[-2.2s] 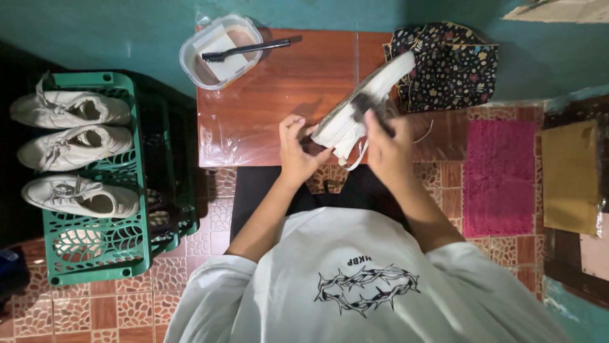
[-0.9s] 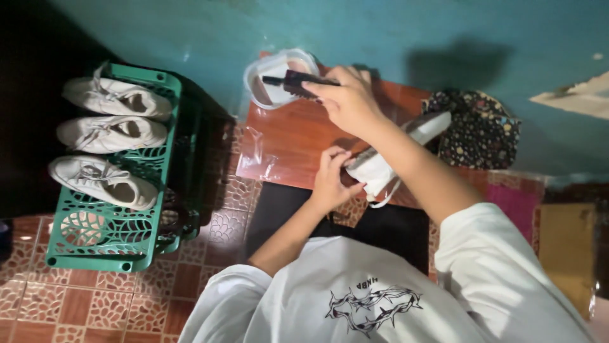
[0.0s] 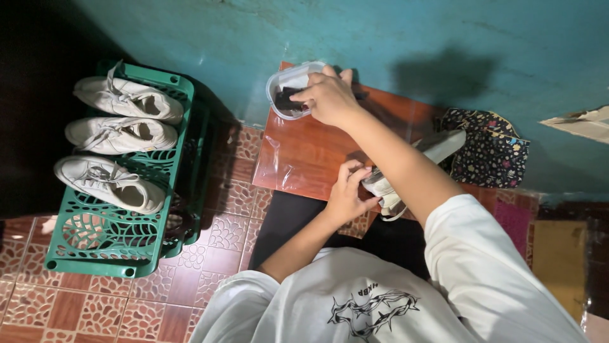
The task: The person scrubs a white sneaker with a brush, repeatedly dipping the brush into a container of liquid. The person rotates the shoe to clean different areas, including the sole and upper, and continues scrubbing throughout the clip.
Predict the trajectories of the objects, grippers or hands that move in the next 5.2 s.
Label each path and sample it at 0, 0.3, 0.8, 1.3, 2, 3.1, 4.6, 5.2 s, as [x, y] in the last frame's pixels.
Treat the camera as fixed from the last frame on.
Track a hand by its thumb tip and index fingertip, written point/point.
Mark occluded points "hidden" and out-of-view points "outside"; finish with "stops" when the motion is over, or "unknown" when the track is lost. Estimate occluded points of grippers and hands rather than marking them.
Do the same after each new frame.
black scrubbing brush: [294, 98] [294, 97] [303, 91] [305, 92] [305, 95] [313, 95] [397, 195] [443, 161]
left hand: [378, 198]/[369, 168] [377, 197]/[368, 168] [378, 196]/[367, 172] [378, 196]/[364, 177] stops
right hand: [308, 102]/[295, 102] [309, 102]/[295, 101] [321, 106]/[307, 97] [322, 105]/[310, 94] [319, 109]/[311, 91] [326, 107]/[328, 78] [424, 191]/[432, 179] [438, 182]/[446, 167]

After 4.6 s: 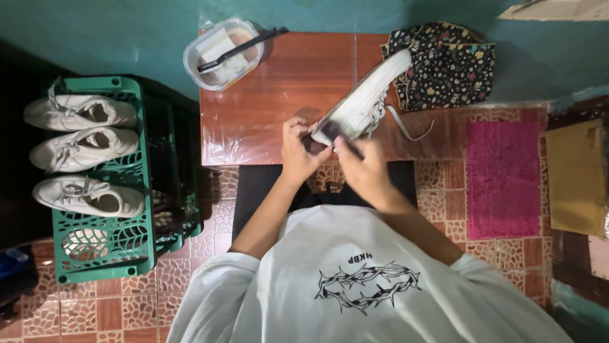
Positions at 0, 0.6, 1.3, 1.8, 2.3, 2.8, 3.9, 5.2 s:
white sneaker: [363, 103] [357, 109] [356, 107] [357, 105] [357, 107] [360, 103] [362, 87] [370, 104]
black scrubbing brush: [339, 137] [380, 89] [360, 110] [367, 106] [388, 83] [335, 141] [339, 120] [451, 153]
left hand: [330, 144]/[305, 129] [332, 145]/[305, 128] [331, 144]/[303, 128] [332, 144]/[304, 127] [331, 143]/[304, 125] [331, 144]/[303, 125] [291, 105]/[302, 83] [376, 121]/[366, 110]
right hand: [366, 126]/[368, 111] [383, 113]/[382, 94] [385, 109]/[388, 89] [367, 127]/[364, 108] [389, 109]/[392, 88] [351, 142]/[350, 126] [345, 138]/[335, 126] [454, 174]/[468, 154]

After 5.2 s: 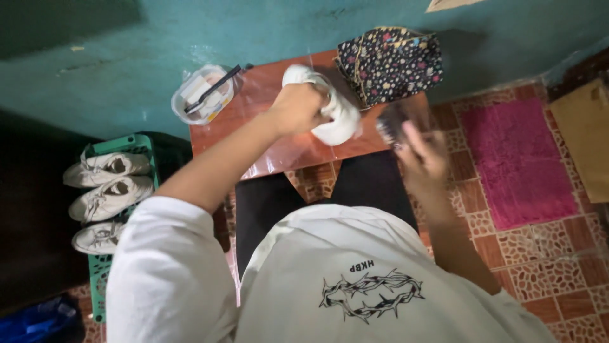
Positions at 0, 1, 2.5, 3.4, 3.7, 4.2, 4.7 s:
white sneaker: [324, 105] [278, 136] [278, 158] stops
black scrubbing brush: [394, 128] [332, 108] [307, 110] [318, 118] [319, 118] stops
left hand: [327, 117]/[317, 110] [302, 98]/[297, 105] [279, 114]/[279, 116] [288, 126]/[283, 131] stops
right hand: [403, 146]/[407, 125] [337, 119]/[349, 98] [316, 126]/[310, 106] [330, 126]/[323, 110] [333, 126]/[327, 106] [336, 128]/[333, 109] [334, 129]/[333, 110]

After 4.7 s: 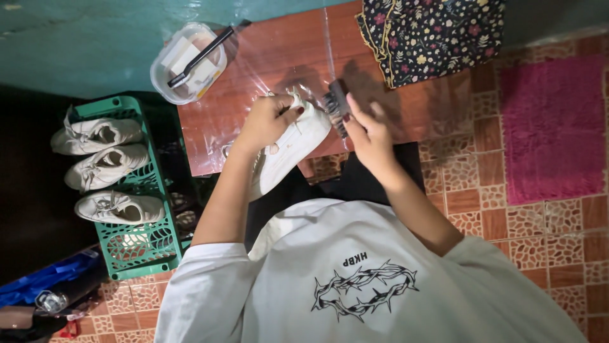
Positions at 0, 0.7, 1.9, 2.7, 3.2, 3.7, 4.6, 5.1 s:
white sneaker: [286, 148] [288, 147] [289, 148] [277, 111] [279, 146] [281, 143] stops
black scrubbing brush: [338, 108] [339, 107] [331, 108] [372, 91] [344, 109] [342, 109] [333, 106] [328, 94]
left hand: [299, 111]/[287, 117] [300, 111]/[288, 118] [302, 112]/[289, 119] [289, 109]/[279, 109] [324, 132]/[317, 133] [325, 127]/[314, 133] [312, 115]/[303, 137] [312, 114]/[304, 136]
right hand: [350, 119]/[351, 98] [347, 119]/[348, 102] [340, 125]/[341, 105] [380, 109]/[389, 84] [350, 121]/[352, 97] [350, 121]/[351, 102] [339, 124]/[340, 101] [337, 111]/[338, 88]

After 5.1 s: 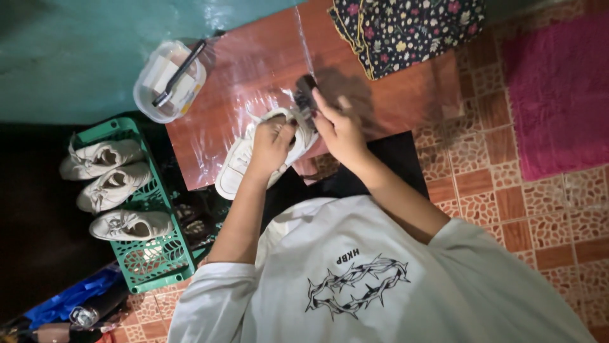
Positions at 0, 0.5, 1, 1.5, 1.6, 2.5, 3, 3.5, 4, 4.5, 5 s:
black scrubbing brush: [306, 99] [303, 100] [302, 99] [302, 98] [312, 95] [318, 95] [319, 94] [318, 96] [311, 99] [307, 104] [308, 104]

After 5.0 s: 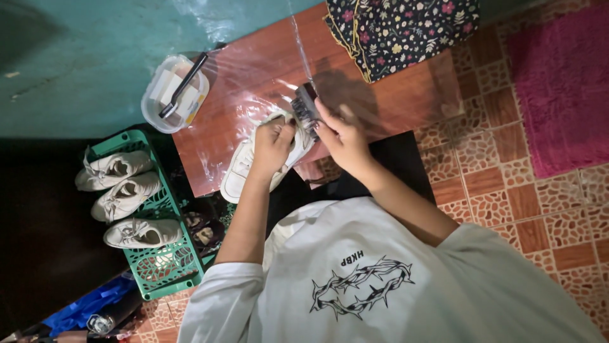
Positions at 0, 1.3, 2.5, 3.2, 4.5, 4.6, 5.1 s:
white sneaker: [265, 154] [266, 152] [263, 145] stops
black scrubbing brush: [306, 108] [321, 100] [306, 103] [316, 102] [309, 104] [304, 113] [309, 121]
left hand: [295, 122]/[288, 143] [283, 118]/[280, 141] [275, 104]/[280, 119] [279, 100]/[283, 113] [277, 105]/[280, 116] [281, 110]/[279, 114] [279, 104]/[281, 118]
right hand: [320, 125]/[316, 102] [330, 117]/[329, 94] [317, 128]/[314, 107] [328, 118]/[323, 96] [326, 119]/[316, 93] [322, 130]/[313, 107] [326, 136]/[318, 115]

